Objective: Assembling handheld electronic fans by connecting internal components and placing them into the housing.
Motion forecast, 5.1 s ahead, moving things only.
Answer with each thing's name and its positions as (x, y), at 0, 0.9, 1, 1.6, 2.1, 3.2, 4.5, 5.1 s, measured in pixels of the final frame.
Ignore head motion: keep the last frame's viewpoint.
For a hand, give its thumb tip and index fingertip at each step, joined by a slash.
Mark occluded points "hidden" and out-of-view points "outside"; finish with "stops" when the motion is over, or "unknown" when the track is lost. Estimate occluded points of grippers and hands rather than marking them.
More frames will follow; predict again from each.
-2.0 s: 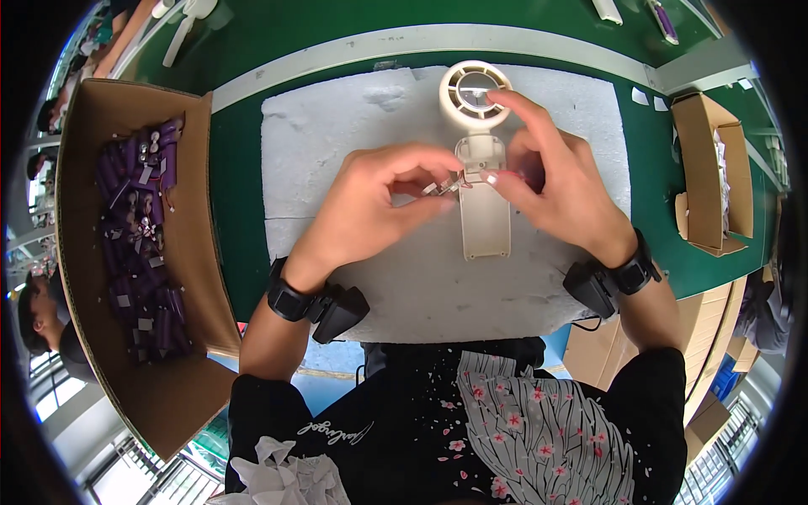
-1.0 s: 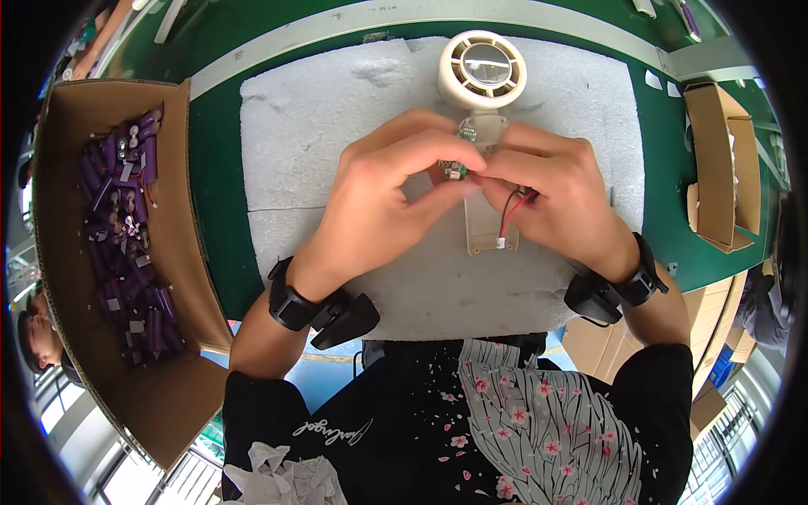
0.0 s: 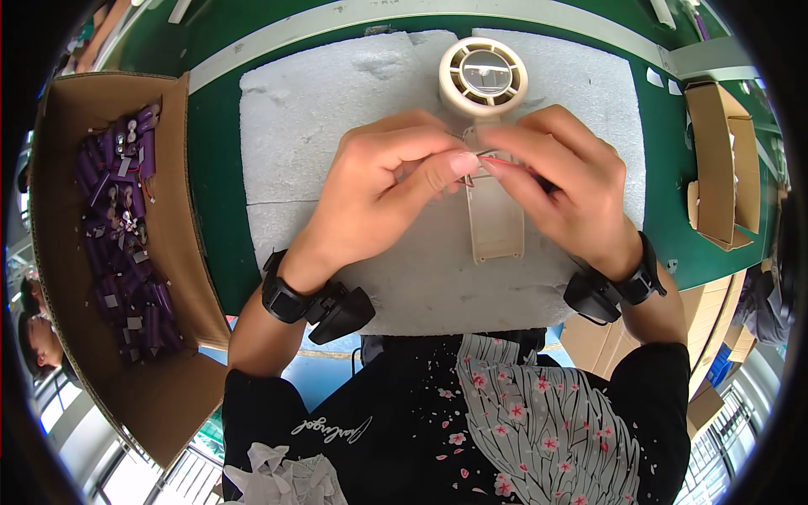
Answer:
small green circuit board: (462, 162) (449, 165) (450, 163) (457, 167) (468, 159) (494, 146) (481, 150) (481, 161)
purple battery pack with wires: hidden (538, 194) (535, 195) (532, 198) (524, 217) stops
left hand: (469, 164)/(464, 167) (449, 200)/(482, 142) (448, 197)/(478, 139) (450, 187)/(460, 153) (446, 181)/(478, 134) (459, 169)/(474, 140) (456, 179)/(480, 141) (463, 189)/(476, 133)
right hand: (500, 157)/(488, 137) (496, 178)/(497, 182) (493, 182)/(494, 186) (496, 181)/(497, 185) (488, 189)/(487, 179) (494, 167)/(491, 126) (485, 165)/(496, 141) (496, 165)/(502, 152)

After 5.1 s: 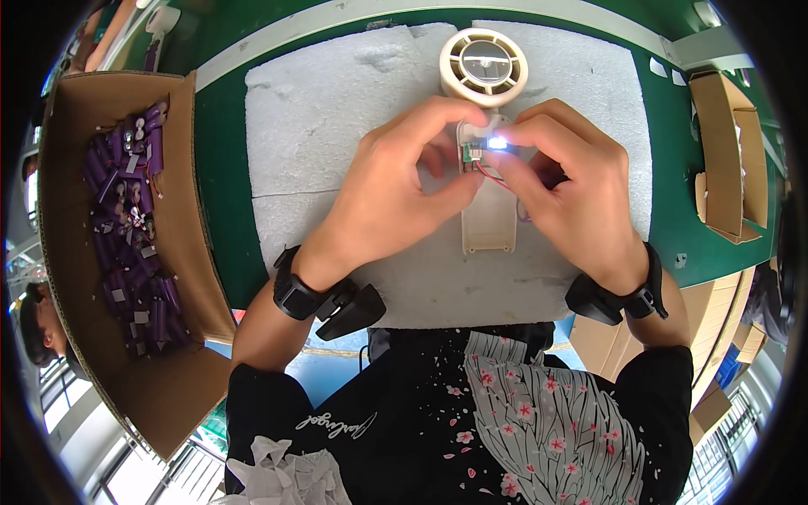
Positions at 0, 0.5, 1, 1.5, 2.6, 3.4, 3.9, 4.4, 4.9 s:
white handheld fan housing: (486, 139) (484, 139) (484, 140) (484, 139) (453, 112) stops
small green circuit board: (485, 150) (488, 150) (486, 147) (484, 142) (467, 122) (443, 119) (446, 116) (447, 112) (449, 120)
purple battery pack with wires: (526, 208) (525, 205) (523, 202) hidden (532, 163) (504, 145) (509, 143) (506, 141) (529, 145)
white adhesive backing paper: hidden hidden hidden hidden (541, 162) (530, 147) (523, 138) (665, 116) (745, 117)
left hand: (467, 179)/(480, 123) (466, 179)/(483, 126) (469, 174)/(489, 122) (470, 171)/(489, 119) (443, 136)/(472, 109) (430, 141)/(453, 105) (429, 137)/(450, 101) (433, 134)/(452, 100) (434, 141)/(451, 107)
right hand: (500, 154)/(506, 141) (499, 155)/(499, 135) (496, 156)/(495, 133) (499, 150)/(499, 130) (523, 181)/(516, 127) (536, 167)/(546, 165) (537, 160)/(549, 162) (530, 156)/(539, 152) (745, 126)/(746, 125)

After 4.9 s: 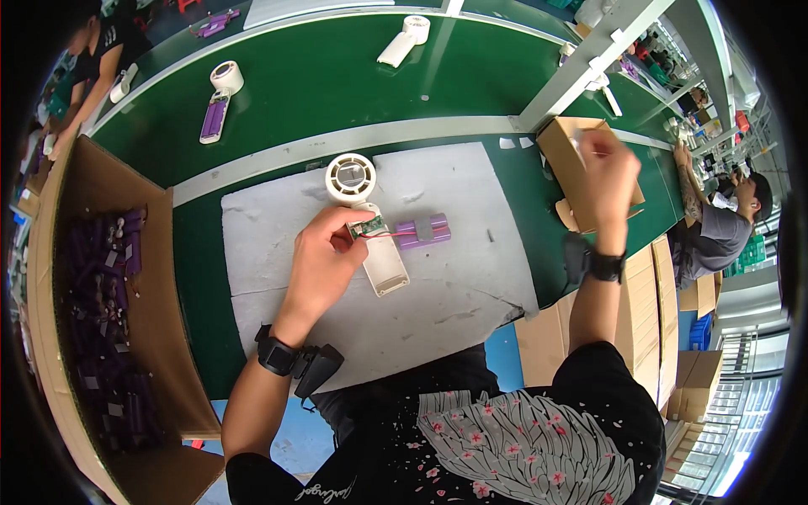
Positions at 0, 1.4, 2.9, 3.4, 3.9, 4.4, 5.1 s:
white handheld fan housing: (367, 223) (365, 231) (382, 221) (384, 220) (389, 214) (395, 217) (419, 231)
small green circuit board: (367, 227) (369, 229) (378, 221) (378, 222) (375, 220) (374, 228) (396, 246)
purple battery pack with wires: (423, 231) (428, 252) (397, 265) (398, 266) (402, 259) (407, 263) (433, 279)
left hand: (360, 244)/(368, 218) (372, 242)/(373, 214) (361, 238)/(379, 216) (361, 238)/(377, 216) (376, 250)/(378, 212) (387, 258)/(382, 217) (402, 272)/(406, 230)
right hand: (581, 143)/(583, 141) (458, 282)/(390, 226) (418, 294)/(398, 255) (415, 294)/(396, 259) (411, 281)/(401, 253) (410, 278)/(391, 233) (414, 260)/(406, 248)

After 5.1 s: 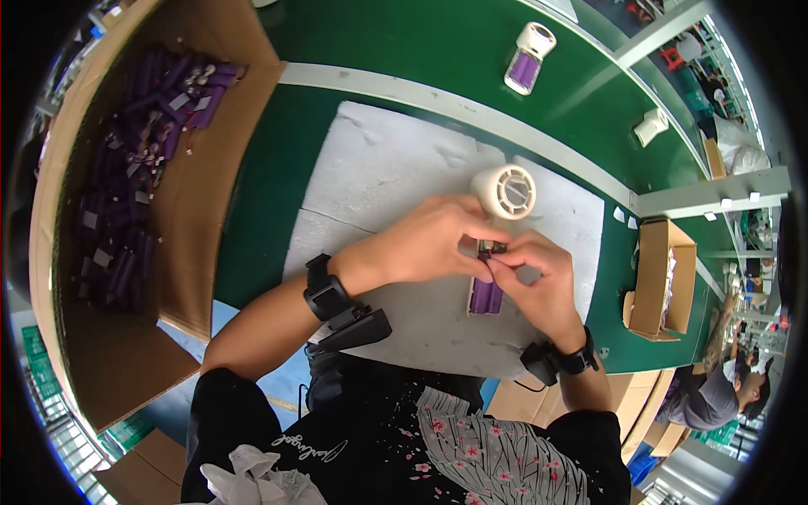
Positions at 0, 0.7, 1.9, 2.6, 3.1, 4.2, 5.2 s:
white handheld fan housing: (492, 237) (503, 105) (535, 49) stops
purple battery pack with wires: (486, 290) (508, 138) (545, 71) stops
purple battery pack with wires: hidden hidden (244, 137) (522, 207) (507, 188) (498, 216) (503, 212)
left hand: (481, 276)/(509, 241) (469, 193)/(474, 153) (516, 196)/(523, 167) (522, 245)/(532, 187) (514, 211)/(516, 192) (510, 236)/(509, 204) (514, 227)/(514, 205)
right hand: (496, 270)/(497, 256) (510, 180)/(509, 134) (243, 143)/(233, 123) (563, 177)/(520, 190) (535, 194)/(502, 216) (505, 236)/(488, 252) (500, 238)/(488, 250)

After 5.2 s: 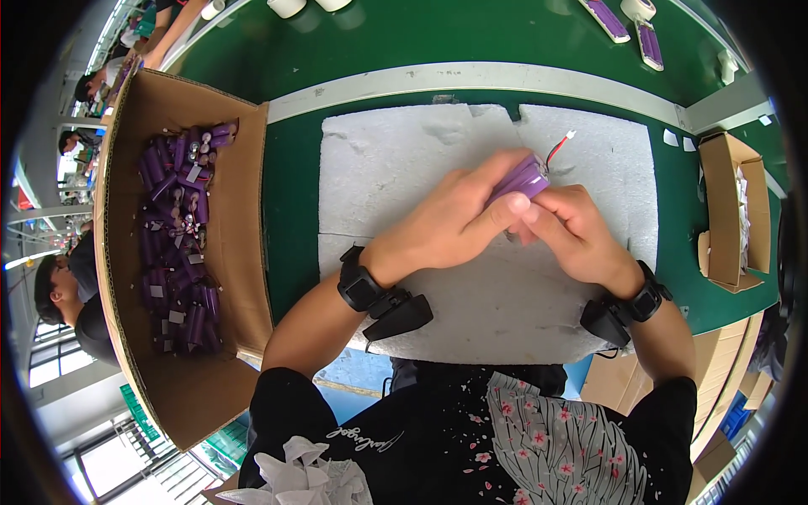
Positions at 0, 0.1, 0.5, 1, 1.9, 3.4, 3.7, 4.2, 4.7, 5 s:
purple battery pack with wires: (519, 182) (519, 180) (518, 178) (517, 186) (494, 183) (469, 161) (470, 159) (456, 134) (456, 113) (454, 103)
white handheld fan housing: (287, 6) (287, 6) (287, 6) (287, 6) (287, 6) (287, 6) (287, 6) (287, 6) (287, 6) outside
white adhesive backing paper: hidden hidden hidden hidden (508, 198) (746, 145) hidden hidden hidden hidden
left hand: (529, 199)/(533, 167) (528, 194)/(530, 166) (526, 192)/(532, 158) (531, 212)/(532, 160) (497, 181)/(509, 145) (466, 144)/(491, 129) (467, 146)/(488, 127) (412, 101)/(472, 99) (414, 97)/(469, 96) (438, 100)/(475, 101)
right hand: (520, 214)/(516, 227) (519, 212)/(516, 225) (524, 206)/(516, 223) (526, 209)/(519, 225) (534, 207)/(530, 218) (733, 120)/(722, 100) (645, 96)/(628, 90) (614, 114)/(604, 117) outside outside

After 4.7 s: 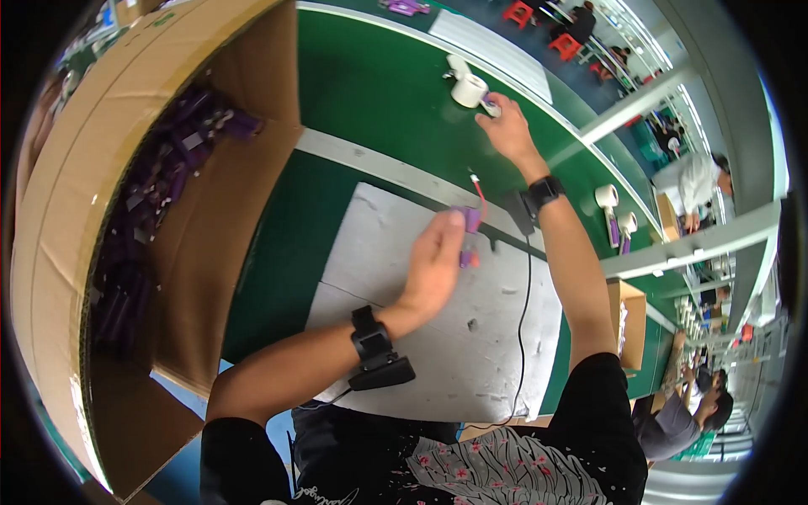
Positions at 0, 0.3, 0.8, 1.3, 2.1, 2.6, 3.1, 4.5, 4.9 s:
purple battery pack with wires: (466, 232) (470, 225) (454, 223) (467, 219) (525, 310) (531, 309) (519, 307) (508, 320) (507, 321)
white handheld fan housing: (463, 80) (467, 78) (557, 126) (495, 317) (487, 328) (487, 310) (487, 306) (497, 295) (496, 295)
left hand: (450, 209)/(474, 222) (467, 221)/(479, 229) (459, 219)/(463, 214) (472, 211)/(481, 209) (512, 345)/(533, 311) (477, 330)/(479, 307) (474, 325)/(470, 306) (468, 304)/(487, 302) (470, 314)/(489, 308)
right hand: (475, 114)/(486, 96) (468, 93)/(483, 70) (585, 140)/(606, 100) (495, 258)/(495, 259) (563, 305)/(526, 279) (517, 294)/(524, 292) (486, 312)/(508, 291) (484, 314)/(499, 305) (484, 315)/(498, 305)

